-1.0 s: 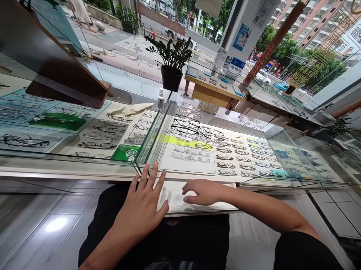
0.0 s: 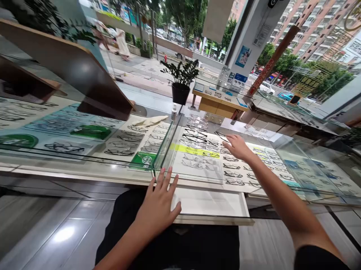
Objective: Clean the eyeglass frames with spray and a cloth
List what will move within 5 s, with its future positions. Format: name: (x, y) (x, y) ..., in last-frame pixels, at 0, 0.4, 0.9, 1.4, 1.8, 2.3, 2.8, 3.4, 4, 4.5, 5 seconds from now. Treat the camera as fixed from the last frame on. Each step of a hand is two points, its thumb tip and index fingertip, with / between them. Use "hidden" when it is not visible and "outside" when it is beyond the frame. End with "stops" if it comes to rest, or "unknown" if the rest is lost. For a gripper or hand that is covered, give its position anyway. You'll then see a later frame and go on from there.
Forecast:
thin dark-rimmed eyeglasses: (222, 137) (210, 175) (208, 183) (208, 161) (208, 161) (211, 160) stops
thin metal-rimmed eyeglasses: (211, 138) (211, 138) (211, 138) (211, 138) (211, 138) (211, 138) (214, 144) (214, 162) (210, 178) (207, 167) (208, 165)
right hand: (223, 141)/(225, 138) (229, 192)/(220, 176) (209, 194)/(212, 183) (209, 170)/(212, 161) (209, 169)/(211, 161) (204, 197)/(207, 199) (215, 146)/(218, 147) (229, 186)/(220, 165) (208, 190)/(212, 178) (205, 175)/(210, 168) (206, 174)/(210, 168)

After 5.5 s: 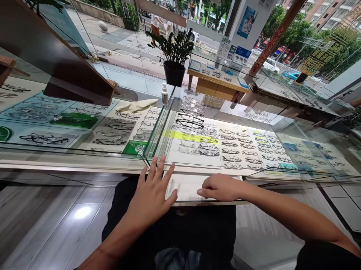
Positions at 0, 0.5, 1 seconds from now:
thin wire-frame eyeglasses: (210, 132) (212, 135) (210, 172)
right hand: (197, 190)/(205, 196) (212, 145)/(217, 138) (219, 183)/(212, 171)

